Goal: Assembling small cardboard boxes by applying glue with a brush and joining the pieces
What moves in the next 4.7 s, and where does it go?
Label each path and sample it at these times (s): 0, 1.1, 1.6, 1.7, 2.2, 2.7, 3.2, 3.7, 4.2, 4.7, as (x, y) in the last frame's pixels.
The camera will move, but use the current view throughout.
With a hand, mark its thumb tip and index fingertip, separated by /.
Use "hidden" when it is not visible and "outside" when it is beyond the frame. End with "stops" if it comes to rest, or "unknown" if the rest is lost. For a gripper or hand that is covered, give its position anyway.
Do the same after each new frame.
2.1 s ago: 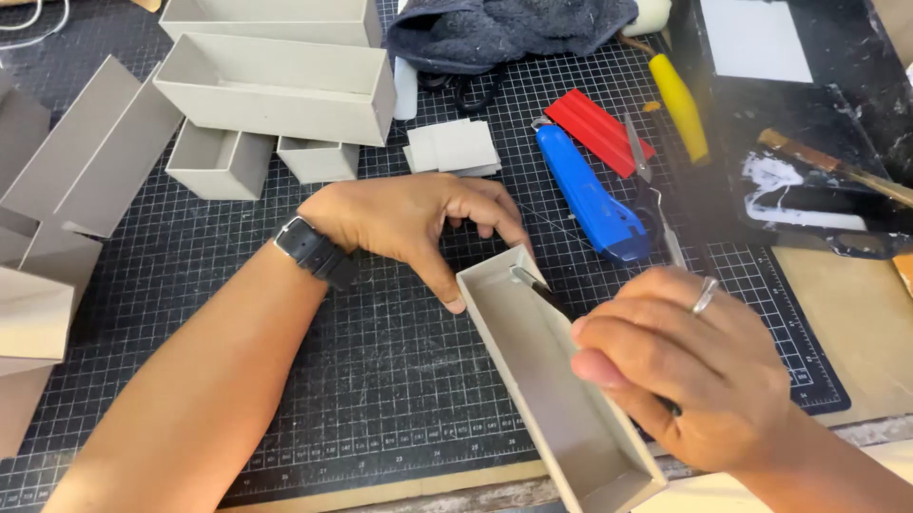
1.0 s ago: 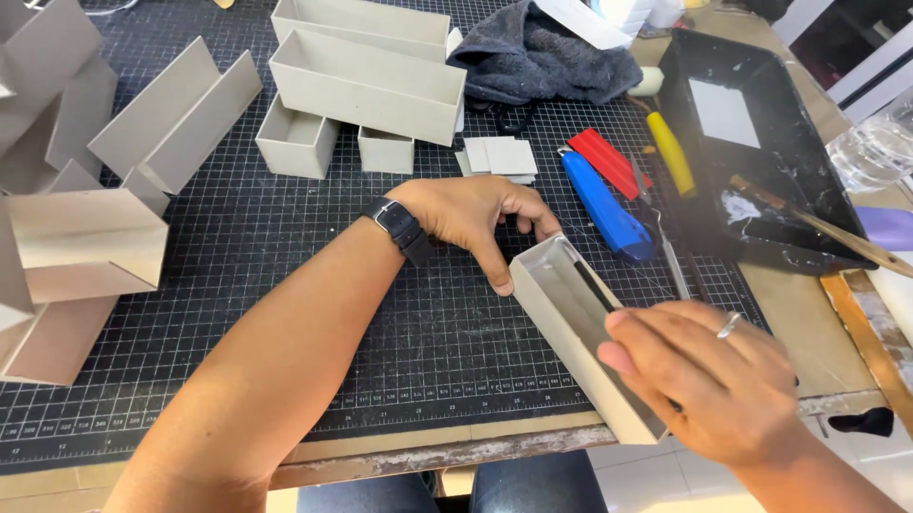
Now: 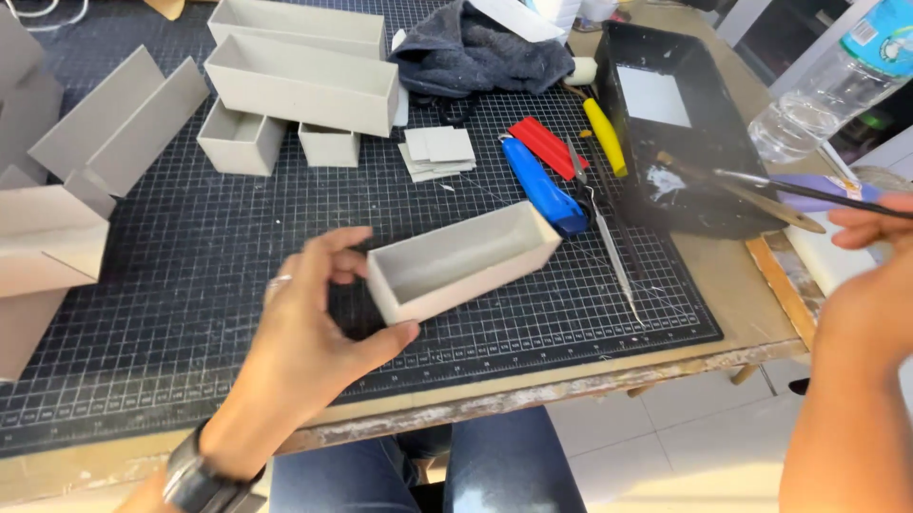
long open grey cardboard box: (462, 262) (543, 310) (580, 319) (580, 321) (586, 320) (590, 323) (581, 315) (582, 308) (586, 309) (591, 302)
thin black-handled glue brush: (827, 198) (737, 399) (737, 429) (741, 428) (719, 402) (726, 444) (821, 363) (755, 181) (756, 175) (775, 183)
left hand: (410, 338)/(368, 240) (553, 388)/(522, 324) (581, 388)/(559, 319) (577, 386)/(562, 319) (575, 385)/(564, 330) (588, 388)/(572, 330) (586, 380)/(577, 320) (561, 364)/(576, 307) (562, 369)/(574, 298) (565, 363)/(563, 277)
right hand: outside/(887, 204) (862, 413)/(864, 436) (896, 507)/(880, 470) (896, 496)/(875, 463) (834, 425)/(773, 389) (840, 500)/(787, 481) outside/(901, 394) (777, 166)/(758, 186) (793, 154)/(766, 170) (816, 168)/(784, 177)

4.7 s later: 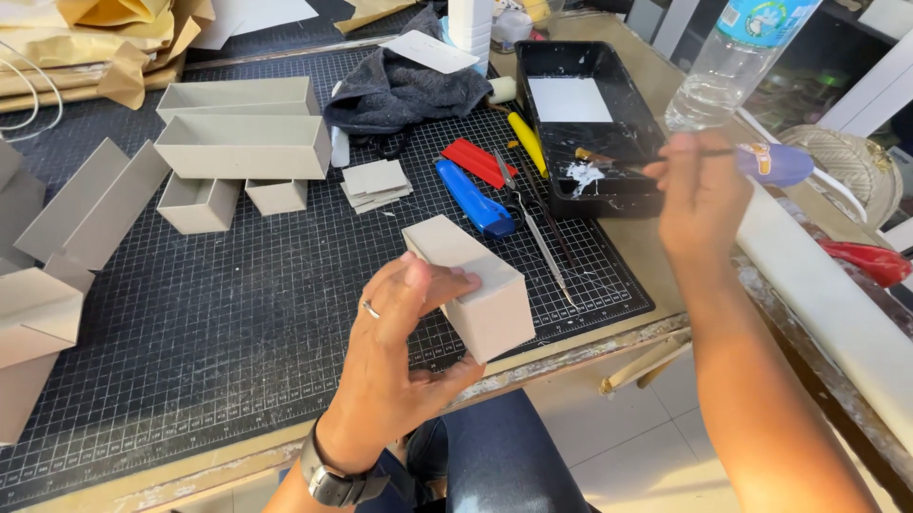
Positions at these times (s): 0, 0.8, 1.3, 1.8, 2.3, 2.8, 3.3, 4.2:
long open grey cardboard box: (472, 286) (406, 259) (410, 267) (423, 270) (423, 271) (422, 273) (420, 274) (414, 272)
thin black-handled glue brush: (659, 160) (672, 228) (624, 277) (598, 316) (599, 317) (601, 322) (614, 329) (588, 344)
left hand: (478, 346)/(416, 266) (422, 309)/(303, 222) (423, 310)/(332, 231) (435, 323)/(366, 235) (435, 325)/(372, 238) (436, 328)/(375, 242) (434, 329)/(372, 245) (433, 327)/(362, 244)
right hand: (686, 141)/(668, 153) (780, 222)/(725, 236) (746, 278)/(703, 270) (685, 334)/(649, 313) (683, 335)/(649, 317) (678, 343)/(655, 320) (695, 341)/(668, 324) (655, 355)/(628, 338)

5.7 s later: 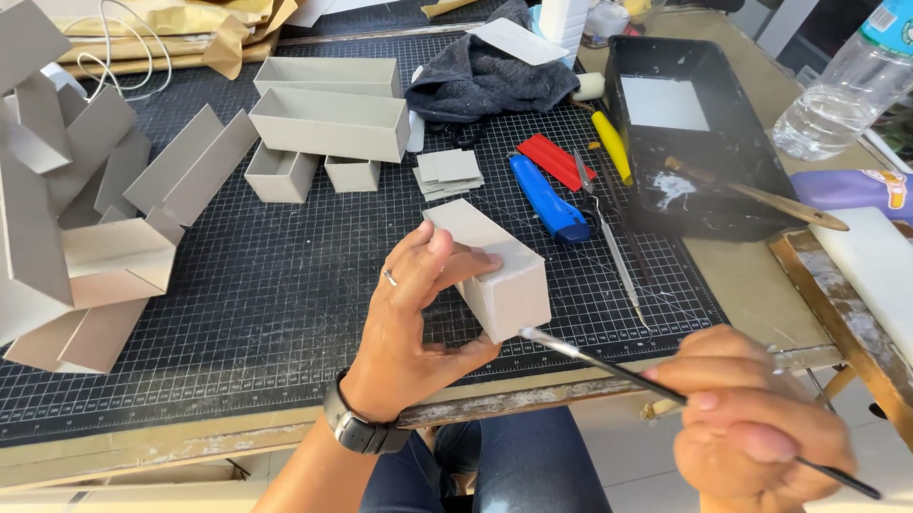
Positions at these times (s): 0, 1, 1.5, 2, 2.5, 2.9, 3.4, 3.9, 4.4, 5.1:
long open grey cardboard box: (491, 269) (490, 270) (468, 271) (439, 281) (441, 289) (447, 295) (461, 298) (477, 295) stops
thin black-handled glue brush: (692, 405) (714, 407) (748, 376) (579, 316) (574, 315) (694, 401) (662, 440) (698, 426) (729, 401) (728, 423)
left hand: (493, 329)/(444, 234) (492, 328)/(438, 238) (480, 328)/(420, 237) (458, 334)/(379, 244) (484, 343)/(377, 263) (487, 346)/(380, 273) (504, 348)/(395, 268) (515, 347)/(423, 272) (518, 350)/(433, 271) (520, 350)/(445, 271)
right hand: (770, 427)/(722, 396) (802, 446)/(763, 409) (897, 429)/(825, 388) (670, 305)/(624, 318) (677, 308)/(627, 322) (829, 448)/(762, 405) (725, 441)/(714, 449) (763, 442)/(745, 446) (832, 424)/(787, 400) (887, 484)/(790, 449)

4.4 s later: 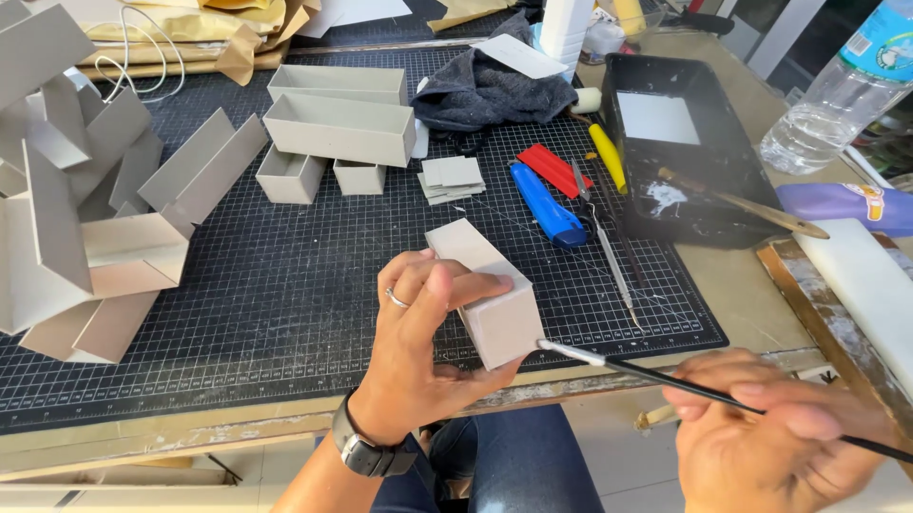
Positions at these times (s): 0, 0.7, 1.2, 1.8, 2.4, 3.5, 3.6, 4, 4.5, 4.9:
long open grey cardboard box: (486, 292) (491, 294) (495, 295) (515, 295) (499, 291) (497, 294) (500, 292) (498, 293) (409, 313) (404, 311)
thin black-handled glue brush: (720, 398) (720, 421) (696, 424) (759, 175) (755, 182) (671, 436) (662, 423) (699, 416) (766, 322) (761, 265)
left hand: (522, 349)/(448, 268) (524, 349)/(459, 270) (527, 352)/(467, 271) (532, 358)/(473, 279) (525, 355)/(466, 268) (524, 350)/(468, 271) (524, 352)/(467, 274) (522, 349)/(462, 270) (419, 391)/(283, 330) (444, 381)/(303, 355)
right hand: (814, 416)/(775, 397) (866, 475)/(778, 445) (805, 480)/(738, 445) (796, 145)/(778, 163) (792, 159)/(774, 174) (743, 477)/(723, 457) (741, 479)/(722, 454) (744, 463)/(738, 441) (888, 371)/(830, 359) (852, 301)/(793, 301)

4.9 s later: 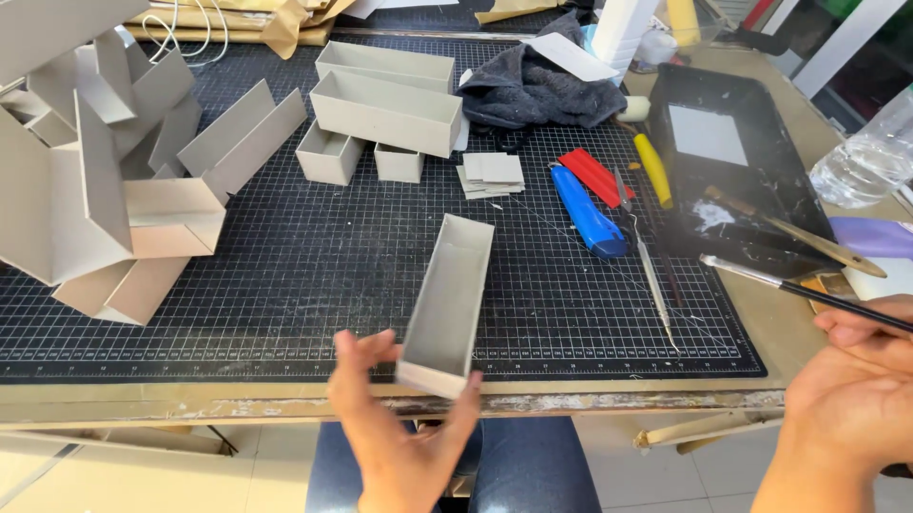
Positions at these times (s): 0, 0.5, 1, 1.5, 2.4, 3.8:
long open grey cardboard box: (448, 305) (499, 302) (501, 330) (502, 325) (525, 342) (522, 338)
thin black-handled glue brush: (813, 295) (846, 275) (842, 222) (809, 221) (602, 291) (526, 275)
left hand: (476, 381)/(342, 339) (443, 290)/(520, 257) (460, 262)/(507, 279) (427, 288)/(507, 188) (450, 298)/(510, 239) (450, 295)/(514, 226)
right hand: (912, 344)/(844, 336) outside/(897, 326) (900, 196)/(868, 218) (863, 191)/(836, 214) (615, 293)/(609, 293) (514, 294)/(525, 285)

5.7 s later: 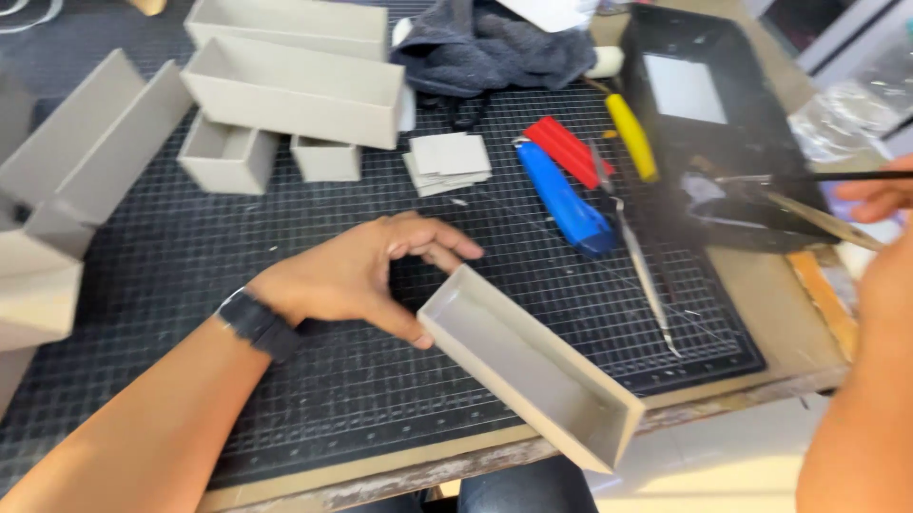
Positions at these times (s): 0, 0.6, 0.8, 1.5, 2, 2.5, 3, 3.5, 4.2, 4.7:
long open grey cardboard box: (531, 368) (533, 365) (537, 364) (514, 351) (511, 349) (513, 349) (515, 351) (515, 356) (518, 356) (511, 352)
thin black-handled glue brush: hidden (808, 176) (817, 176) (524, 349) (511, 352) (531, 360) (533, 362) (523, 360) (542, 370) (521, 364)

